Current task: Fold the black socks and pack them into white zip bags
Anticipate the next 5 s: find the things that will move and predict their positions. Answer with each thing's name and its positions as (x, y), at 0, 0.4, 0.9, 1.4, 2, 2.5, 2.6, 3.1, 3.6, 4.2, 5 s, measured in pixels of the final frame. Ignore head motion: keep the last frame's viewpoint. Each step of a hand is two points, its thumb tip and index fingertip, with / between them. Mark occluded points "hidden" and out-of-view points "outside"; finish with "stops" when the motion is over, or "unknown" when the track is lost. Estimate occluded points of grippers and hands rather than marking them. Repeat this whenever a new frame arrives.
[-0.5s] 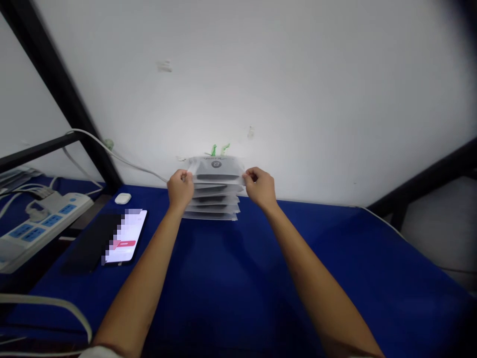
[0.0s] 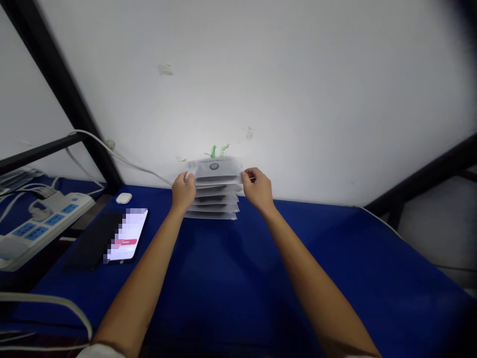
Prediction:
frosted white ROCKBROS zip bag: (214, 170) (169, 196) (169, 196) (169, 196) (169, 196) (169, 196) (169, 196) (169, 196) (170, 192) (167, 190) (188, 248)
left hand: (191, 174)/(193, 176) (186, 176)/(183, 171) (212, 249)/(211, 232) (207, 254)/(209, 240) (205, 254)/(206, 240) (205, 254)/(205, 240) (205, 254)/(205, 240) (190, 231)/(192, 222) (168, 211)/(168, 205) (159, 207)/(165, 205) (177, 241)/(186, 246)
right hand: (243, 173)/(242, 175) (250, 175)/(250, 173) (225, 250)/(223, 232) (223, 260)/(221, 244) (223, 261)/(221, 245) (224, 261)/(222, 244) (223, 261)/(221, 245) (219, 242)/(214, 232) (190, 205)/(185, 202) (179, 198)/(179, 201) (218, 243)/(209, 244)

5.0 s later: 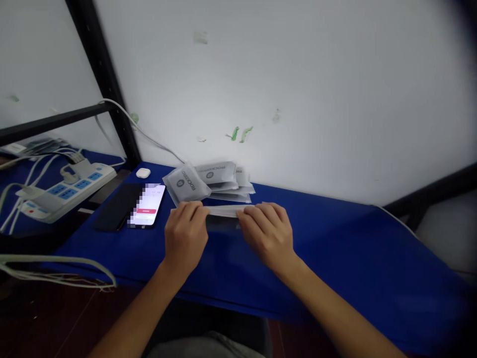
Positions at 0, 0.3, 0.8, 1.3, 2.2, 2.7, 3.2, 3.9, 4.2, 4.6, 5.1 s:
frosted white ROCKBROS zip bag: (220, 212) (230, 236) (225, 239) (226, 239) (226, 240) (226, 239) (226, 240) (222, 235) (221, 234) stops
frosted white ROCKBROS zip bag: (186, 185) (186, 185) (186, 185) (190, 179) (193, 174) (181, 176) stops
left hand: (203, 210)/(210, 216) (213, 249)/(221, 255) (186, 211)/(177, 200) (190, 203)/(185, 184) (197, 187)/(199, 184) (192, 191)/(193, 192) (202, 201)/(200, 194) (212, 253)/(220, 254) (208, 250)/(214, 252) (223, 254)/(227, 254) (243, 256)/(243, 254)
right hand: (243, 215)/(233, 217) (253, 258)/(243, 257) (246, 258)/(241, 258) (248, 258)/(241, 257) (247, 258)/(240, 256) (247, 258)/(240, 255) (247, 258)/(240, 255) (251, 258)/(244, 254) stops

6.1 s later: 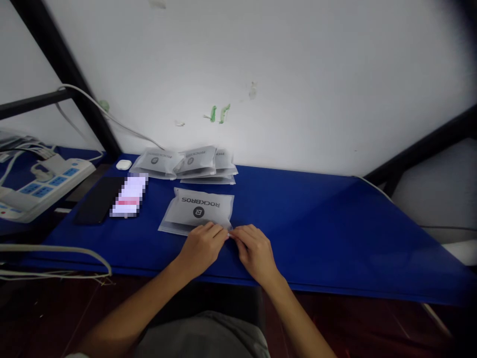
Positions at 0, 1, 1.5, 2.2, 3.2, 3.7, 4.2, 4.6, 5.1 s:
frosted white ROCKBROS zip bag: (198, 213) (205, 210) (209, 214) (211, 216) (209, 220) (207, 219) (210, 221) (214, 227) (202, 225)
left hand: (227, 234)/(226, 238) (172, 226)/(176, 225) (181, 249)/(184, 246) (194, 210)/(192, 202) (196, 212)/(193, 209) (201, 191)/(199, 196) (197, 189)/(199, 193) (199, 192)/(201, 197) (179, 193)/(182, 199)
right hand: (236, 234)/(228, 236) (247, 230)/(236, 229) (249, 225)/(245, 219) (238, 228)/(233, 221) (224, 227)/(229, 219) (226, 216)/(225, 215) (223, 215)/(222, 220) (226, 218)/(219, 219) (227, 219)/(229, 228)

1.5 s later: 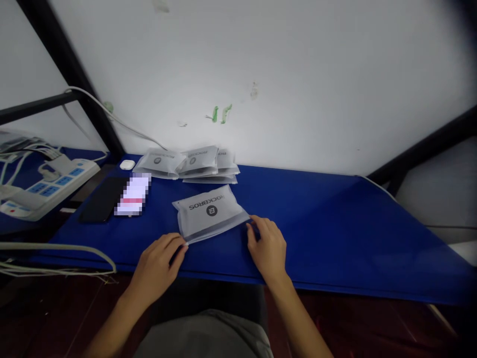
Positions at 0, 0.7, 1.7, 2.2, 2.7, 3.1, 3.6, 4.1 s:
frosted white ROCKBROS zip bag: (212, 213) (214, 214) (211, 219) (210, 218) (213, 220) (217, 225) (204, 223) (157, 212)
black sock-like fabric piece: hidden hidden hidden hidden hidden (222, 225) (214, 222) (226, 217)
left hand: (184, 247)/(187, 244) (196, 209)/(195, 201) (199, 210)/(196, 208) (203, 191)/(202, 195) (200, 188)/(201, 192) (201, 191)/(204, 196) (182, 192)/(185, 198) (141, 181)/(145, 183)
right hand: (251, 224)/(247, 217) (241, 227)/(236, 220) (227, 226)/(231, 218) (228, 215)/(227, 214) (225, 214)/(224, 219) (229, 217)/(222, 218) (229, 218)/(231, 227) (249, 219)/(251, 226)

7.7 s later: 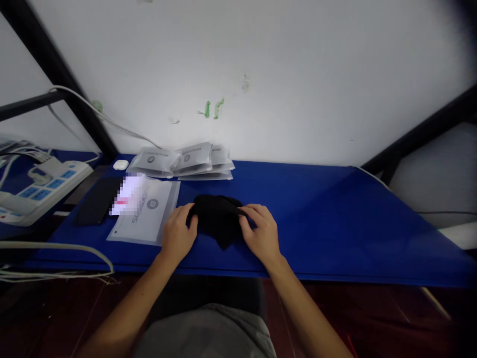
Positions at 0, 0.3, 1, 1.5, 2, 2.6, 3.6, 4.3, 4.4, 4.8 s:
black sock-like fabric piece: (218, 218) (219, 217) (225, 218) (218, 225) (219, 214) (220, 202) (221, 210) stops
left hand: (192, 213)/(195, 204) (192, 215)/(194, 209) (167, 192)/(168, 183) (202, 237)/(201, 223) (198, 224)/(193, 216) (194, 200)/(194, 202) (197, 220)/(192, 202) stops
right hand: (242, 213)/(236, 209) (248, 213)/(242, 208) (258, 188)/(258, 189) (232, 236)/(232, 225) (236, 220)/(233, 217) (240, 204)/(234, 203) (227, 222)/(231, 205) (230, 220)/(231, 205) stops

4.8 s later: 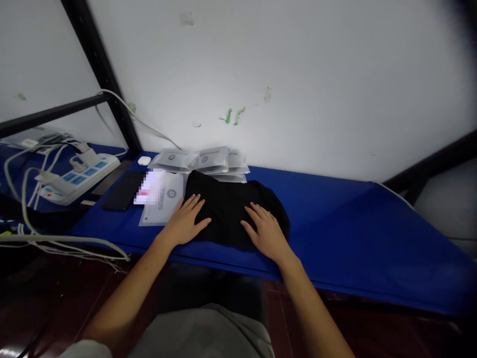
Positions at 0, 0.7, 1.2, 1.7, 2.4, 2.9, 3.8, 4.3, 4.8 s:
left hand: (210, 219)/(205, 201) (209, 217)/(205, 201) (208, 217)/(205, 201) (207, 242)/(208, 223) (186, 236)/(199, 234) (196, 208)/(200, 202) (194, 225)/(212, 214) (200, 215)/(214, 206) (195, 227)/(211, 218)
right hand: (243, 221)/(244, 208) (244, 221)/(245, 208) (246, 220)/(245, 208) (239, 255)/(238, 234) (253, 247)/(244, 246) (252, 215)/(251, 214) (253, 237)/(243, 221) (245, 232)/(241, 217) (265, 236)/(247, 223)

